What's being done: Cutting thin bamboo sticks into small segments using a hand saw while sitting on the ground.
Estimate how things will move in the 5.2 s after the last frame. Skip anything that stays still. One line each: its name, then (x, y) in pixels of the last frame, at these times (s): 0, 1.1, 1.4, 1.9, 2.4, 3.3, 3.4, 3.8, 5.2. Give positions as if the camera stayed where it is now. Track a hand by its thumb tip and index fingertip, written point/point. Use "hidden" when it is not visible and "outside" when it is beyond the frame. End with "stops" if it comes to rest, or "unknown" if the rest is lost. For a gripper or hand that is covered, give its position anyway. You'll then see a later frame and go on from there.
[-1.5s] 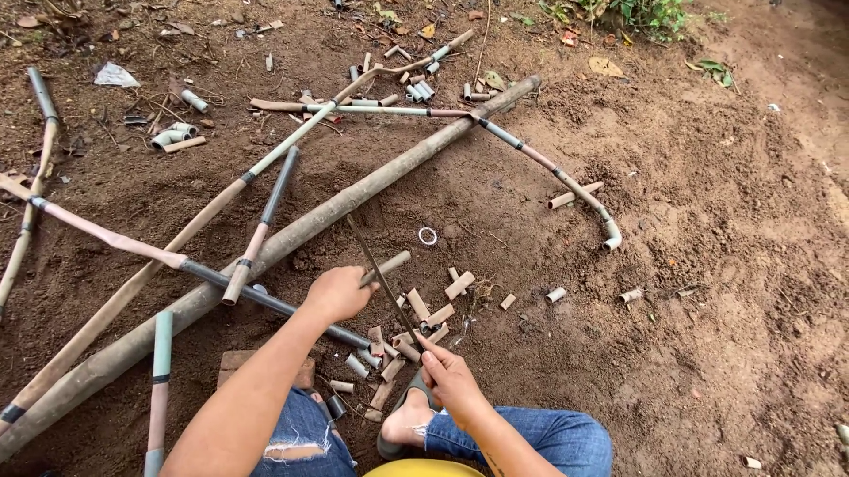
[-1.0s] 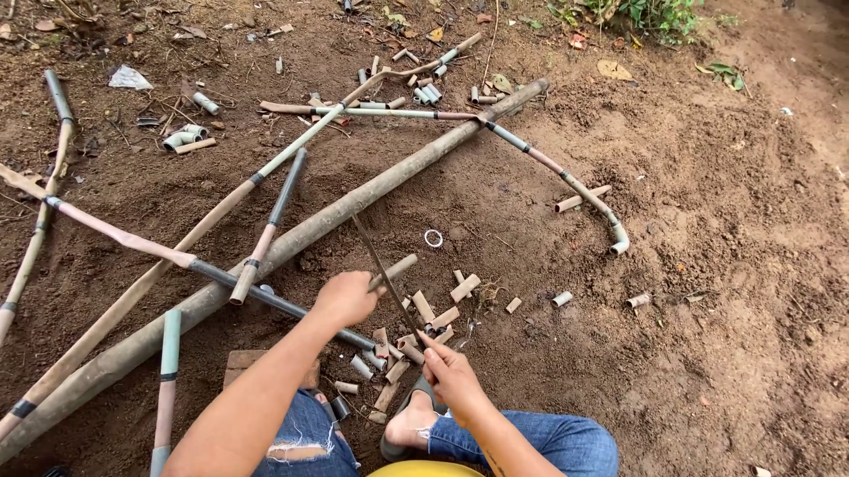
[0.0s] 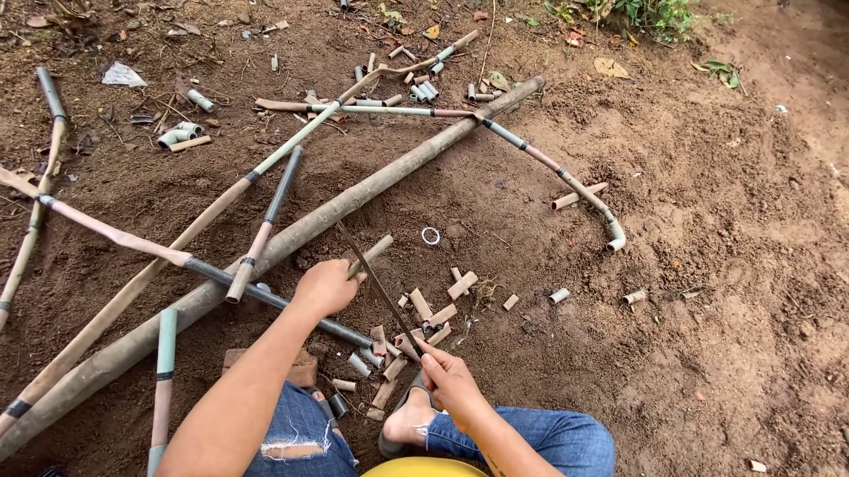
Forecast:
hand saw with black handle: (382, 290) (396, 301) (399, 301) (391, 292) (391, 289) (397, 276) (391, 282) (391, 280) (395, 275)
short thin grey-tan stick: (365, 258) (379, 276) (386, 279) (381, 275) (385, 277) (402, 286) (390, 277) (392, 281) (400, 280)
left hand: (360, 275)/(346, 291) (374, 287)/(358, 296) (377, 290)/(368, 294) (371, 284)/(364, 284) (378, 284)/(364, 292) (392, 296)/(377, 305) (388, 288)/(371, 301) (382, 290)/(370, 301) (393, 288)/(378, 300)
right hand: (424, 357)/(413, 340) (426, 359)/(416, 333) (428, 367)/(426, 328) (429, 362)/(418, 324) (427, 362)/(415, 318) (423, 344)/(422, 304) (423, 352)/(420, 309) (417, 350)/(419, 312) (421, 342)/(421, 305)

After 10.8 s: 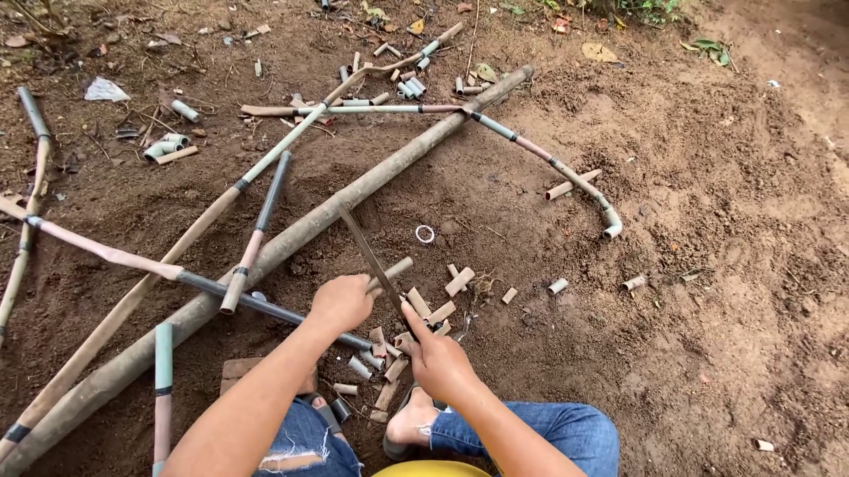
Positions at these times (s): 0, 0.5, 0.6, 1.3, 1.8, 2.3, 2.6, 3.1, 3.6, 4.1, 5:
short thin grey-tan stick: (383, 277) (398, 289) (391, 283) (375, 273) (371, 271) (376, 273) (381, 280) (383, 278) (401, 296) (395, 291) (392, 283)
left hand: (374, 290)/(363, 300) (385, 304)/(374, 308) (379, 296)/(369, 307) (366, 288)/(355, 295) (361, 284)/(351, 293) (367, 286)/(355, 299) (370, 292)/(360, 300) (374, 290)/(362, 301) (381, 316)/(378, 317) (385, 309)/(372, 311) (375, 287)/(369, 299)

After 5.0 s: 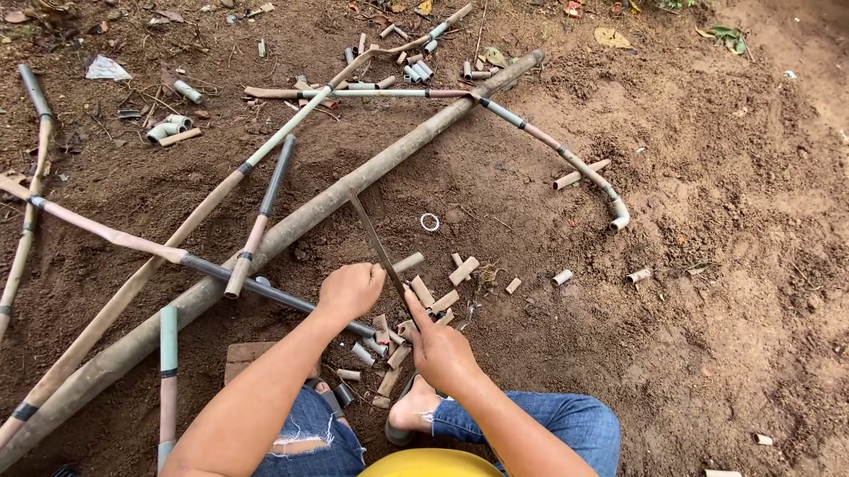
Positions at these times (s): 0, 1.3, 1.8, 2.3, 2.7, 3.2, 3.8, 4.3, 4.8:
short thin grey-tan stick: (395, 269) (392, 262) (417, 294) (413, 298) (388, 265) (380, 255) (377, 245) (379, 247) (388, 268)
left hand: (379, 272)/(373, 284) (369, 258)/(374, 286) (397, 311)/(388, 311) (397, 310)/(389, 310) (381, 275)/(367, 284) (367, 271)/(359, 276) (368, 259)/(357, 261) (372, 266)/(360, 262) (379, 285)/(368, 283)
right hand: (416, 336)/(408, 290) (424, 336)/(417, 295) (423, 329)/(416, 286) (422, 329)/(414, 288) (421, 338)/(416, 294) (425, 348)/(413, 305) (426, 345)/(426, 300) (426, 347)/(418, 306) (423, 344)/(412, 300)

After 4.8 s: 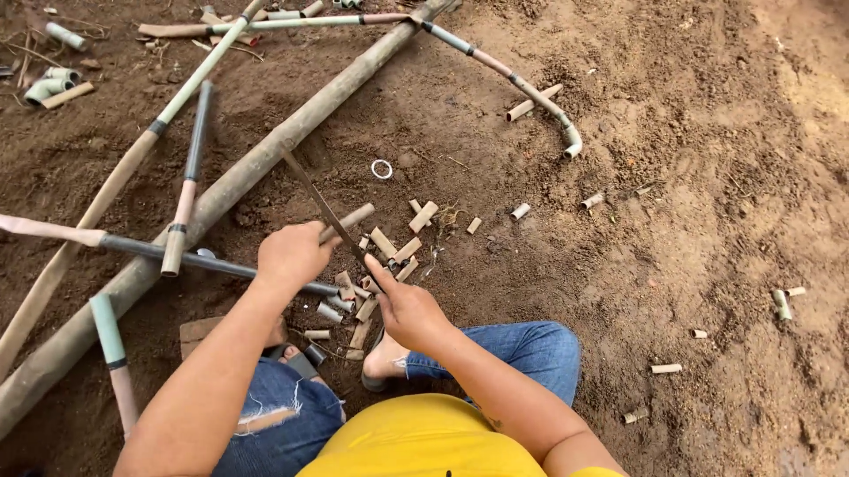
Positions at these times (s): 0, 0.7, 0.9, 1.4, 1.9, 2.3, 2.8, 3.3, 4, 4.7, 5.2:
hand saw with black handle: (340, 229) (334, 230) (335, 232) (338, 235) (333, 234) (333, 229) (328, 233) (332, 215) (322, 222) (316, 224) (333, 220)
short thin grey-tan stick: (340, 225) (328, 217) (331, 219) (332, 222) (318, 208) (322, 211) (311, 211) (349, 231) (331, 221) (319, 215) (345, 230)
left hand: (332, 244)/(320, 243) (320, 238)/(308, 245) (324, 234)/(311, 245) (326, 237)/(315, 249) (310, 221)/(297, 239) (315, 224)/(301, 243) (303, 223)/(289, 242) (330, 248)/(324, 255) (317, 241)/(310, 246) (309, 233)/(293, 249) (333, 246)/(317, 262)
right hand: (384, 299)/(367, 256) (374, 310)/(364, 259) (376, 311)/(370, 260) (375, 317)/(370, 263) (379, 311)/(368, 262) (374, 292)/(366, 255) (382, 305)/(369, 262) (370, 281)/(354, 240) (371, 288)/(358, 245) (363, 290)/(352, 247) (371, 283)/(361, 241)

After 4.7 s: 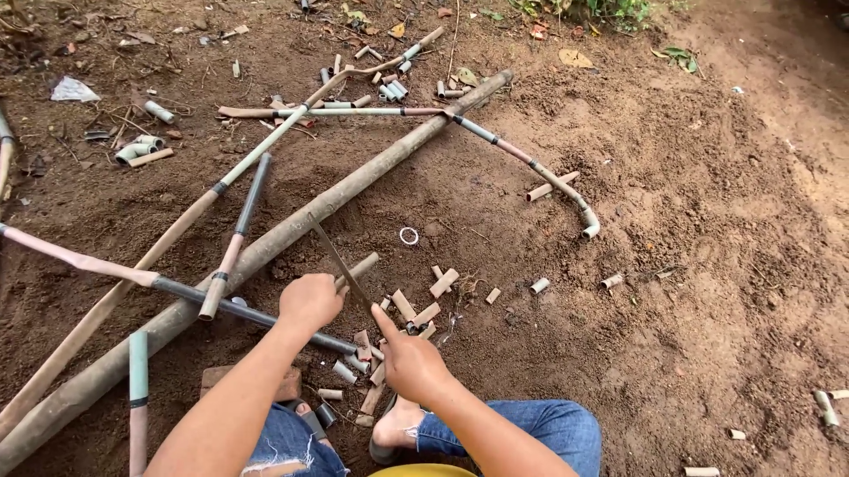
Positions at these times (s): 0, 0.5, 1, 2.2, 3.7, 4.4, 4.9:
hand saw with black handle: (352, 281) (366, 279) (364, 277) (326, 271) (376, 296) (360, 298) (383, 284)
short thin grey-tan stick: (353, 273) (375, 289) (373, 283) (336, 279) (355, 272) (355, 267) (347, 267)
left hand: (342, 288)/(325, 303) (362, 302)/(345, 317) (351, 305)/(345, 308) (307, 300)/(300, 302) (334, 272)/(337, 295) (332, 268)/(327, 295) (332, 264)/(330, 283)
right hand: (387, 348)/(381, 305) (395, 342)/(390, 300) (397, 341)/(386, 300) (363, 340)/(355, 299) (394, 373)/(402, 326) (395, 378)/(389, 331) (405, 371)/(409, 326)

